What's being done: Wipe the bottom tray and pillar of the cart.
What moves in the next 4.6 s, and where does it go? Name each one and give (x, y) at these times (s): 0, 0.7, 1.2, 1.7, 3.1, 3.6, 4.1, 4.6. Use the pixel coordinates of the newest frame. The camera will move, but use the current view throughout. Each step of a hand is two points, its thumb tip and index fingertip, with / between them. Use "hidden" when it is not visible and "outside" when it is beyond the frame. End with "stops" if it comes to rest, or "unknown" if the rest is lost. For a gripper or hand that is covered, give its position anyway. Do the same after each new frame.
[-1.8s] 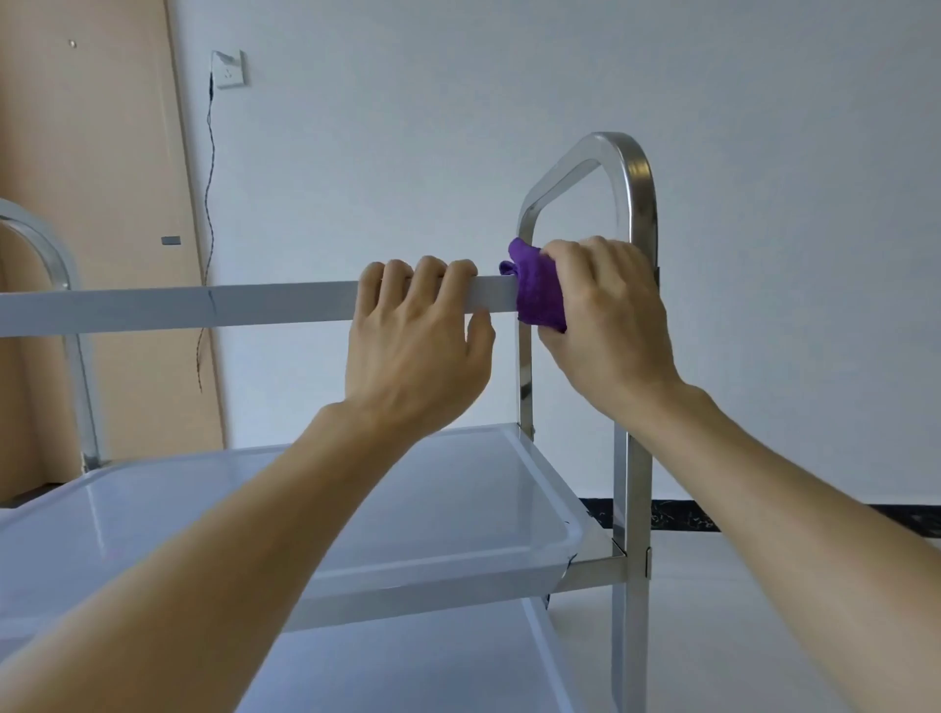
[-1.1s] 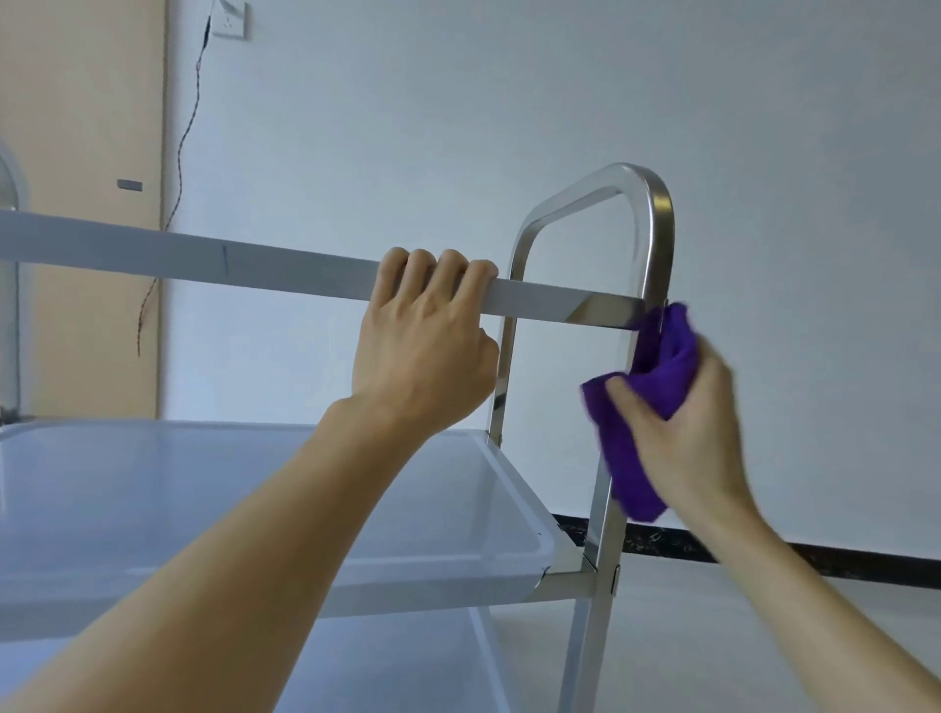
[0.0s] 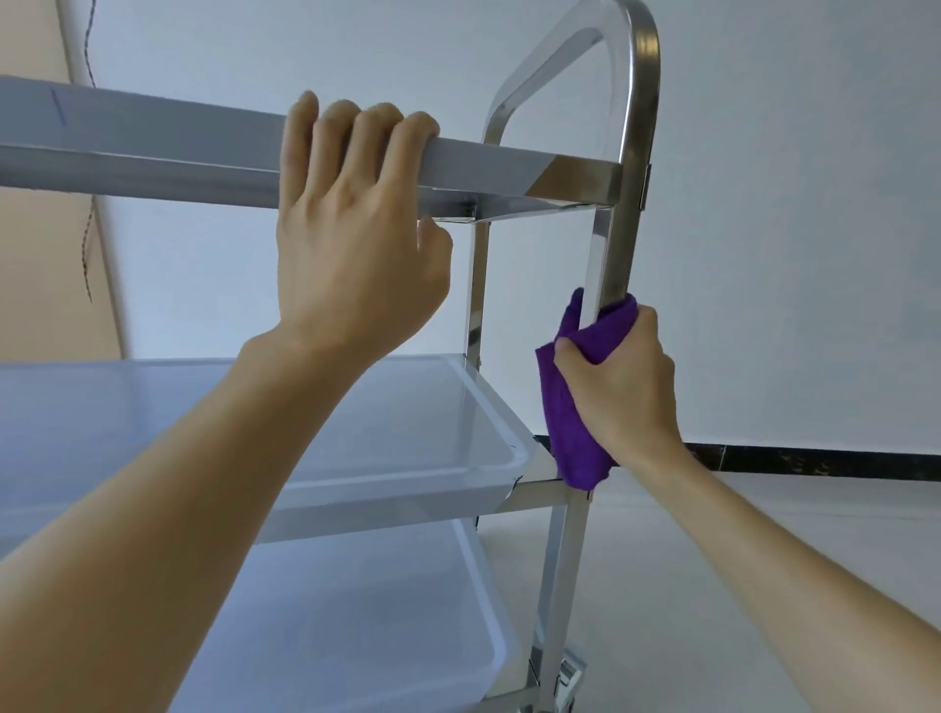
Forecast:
purple towel: (576, 390) (548, 601) (547, 603) (543, 681) (328, 491) (517, 485) (386, 487) (555, 487)
three-tier steel cart: (346, 441) (294, 443) (293, 451) (303, 449) (238, 441) (320, 444) (413, 425) (409, 442)
left hand: (419, 212)/(418, 132) (456, 486)/(459, 467) (457, 485)/(460, 466) (456, 487)/(461, 468) (232, 490)/(260, 489) (389, 520)/(407, 493) (260, 495)/(280, 487) (289, 495)/(306, 494)
right hand: (562, 338)/(600, 316) (520, 562)/(553, 530) (524, 553)/(551, 537) (514, 648)/(540, 609) (387, 487)/(363, 473) (516, 478)/(522, 451) (424, 502)/(412, 472) (556, 475)/(560, 452)

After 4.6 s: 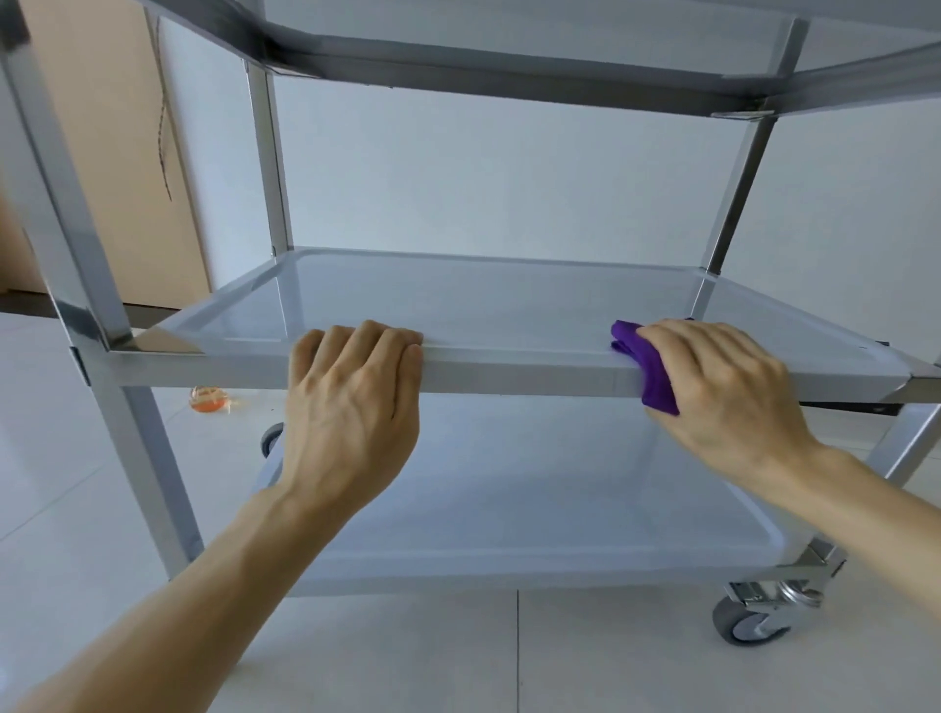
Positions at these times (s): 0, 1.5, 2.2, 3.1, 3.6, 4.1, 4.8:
purple towel: (650, 368) (371, 387) (342, 384) (298, 571) (322, 589) (459, 578) (479, 583)
three-tier steel cart: (500, 316) (521, 318) (534, 306) (528, 325) (505, 315) (493, 318) (494, 316)
left hand: (396, 346)/(407, 352) (389, 410)/(378, 314) (353, 412)/(342, 319) (321, 578)/(328, 496) (319, 647)/(325, 547) (436, 612)/(463, 538) (474, 629)/(474, 535)
right hand: (654, 353)/(657, 334) (628, 397)/(594, 345) (522, 397)/(497, 346) (511, 502)/(492, 477) (555, 540)/(546, 505) (555, 546)/(541, 509) (546, 546)/(534, 509)

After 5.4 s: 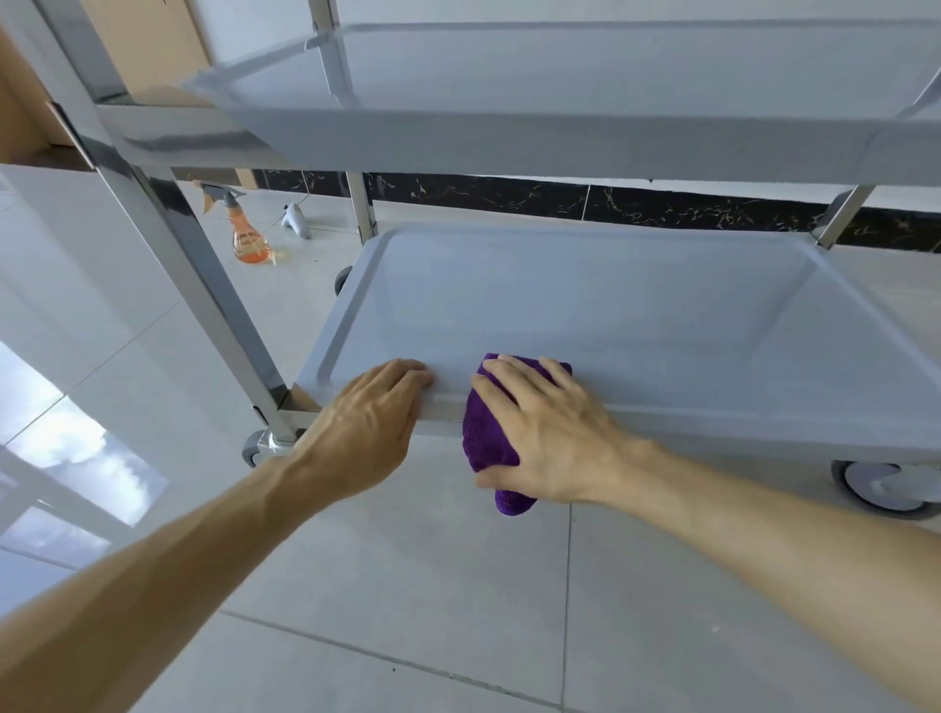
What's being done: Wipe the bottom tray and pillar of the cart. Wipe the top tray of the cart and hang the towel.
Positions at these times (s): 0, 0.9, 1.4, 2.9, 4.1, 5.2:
purple towel: (493, 426) (502, 420) (753, 432) (672, 421) outside hidden
three-tier steel cart: (588, 96) (566, 103) (595, 90) (629, 119) outside outside
left hand: (411, 398)/(424, 381) (404, 404)/(415, 383) (478, 396)/(484, 376) (584, 421)/(573, 384) (717, 207)/(771, 149) unknown
right hand: (472, 475)/(475, 372) (504, 443)/(487, 361) (745, 468)/(727, 378) (677, 446)/(651, 368) outside unknown

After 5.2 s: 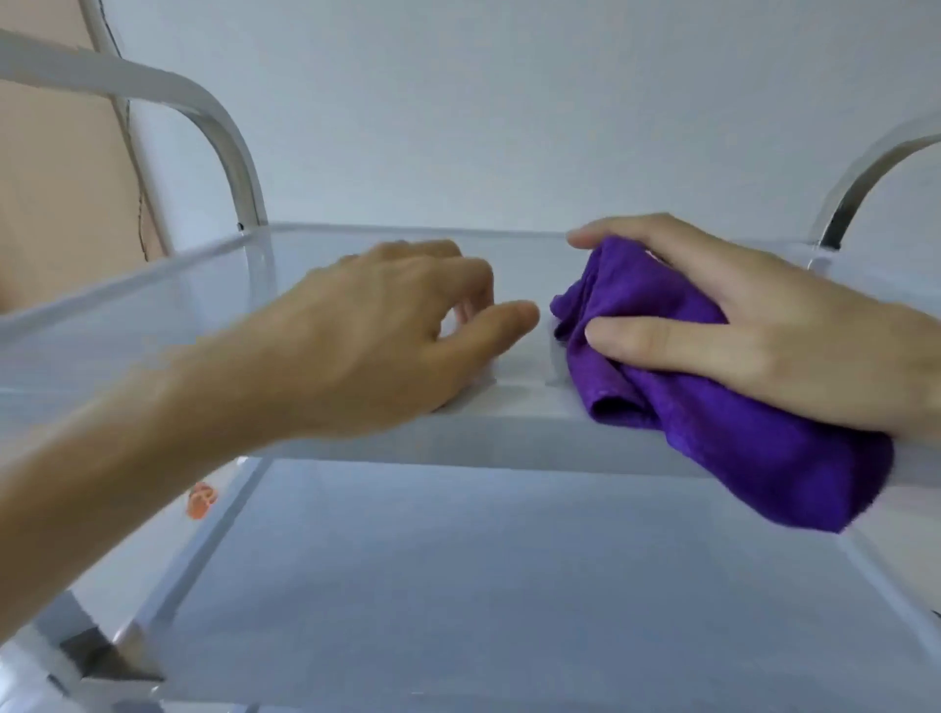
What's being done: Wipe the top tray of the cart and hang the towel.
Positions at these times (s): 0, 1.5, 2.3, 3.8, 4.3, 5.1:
purple towel: (698, 390) (608, 236) (584, 224) (548, 26) (567, 7) (504, 10)
three-tier steel cart: (500, 500) (566, 236) (562, 229) (558, 237) stops
left hand: (529, 293)/(481, 329) (523, 226)/(520, 234) (516, 217)/(514, 220) (551, 29)/(552, 42) outside/(540, 21) (493, 8)/(514, 15)
right hand: (601, 329)/(577, 234) (601, 227)/(597, 228) (579, 218)/(576, 220) (567, 10)/(556, 22) outside/(595, 9) (497, 12)/(504, 6)

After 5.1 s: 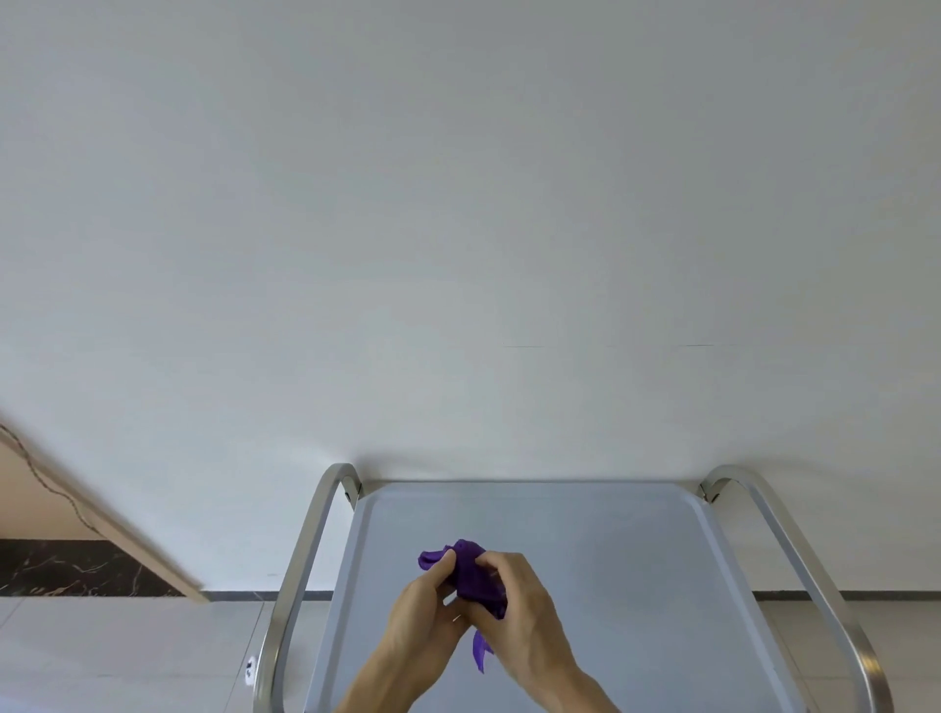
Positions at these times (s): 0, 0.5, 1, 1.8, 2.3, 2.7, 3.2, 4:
purple towel: (470, 576) (410, 569) (312, 443) (303, 577) (289, 581) (290, 589) (279, 600) (285, 560)
left hand: (456, 562)/(482, 574) (294, 551)/(321, 562) (165, 433)/(183, 435) (199, 659)/(220, 645) (259, 571)/(295, 549) (272, 569)/(292, 553) (248, 652)/(255, 615) (279, 581)/(304, 538)
right hand: (463, 604)/(470, 566) (510, 509)/(516, 533) (445, 418)/(435, 415) (414, 658)/(391, 651) (293, 601)/(301, 581) (294, 691)/(272, 677) (293, 641)/(274, 638) (305, 520)/(276, 543)

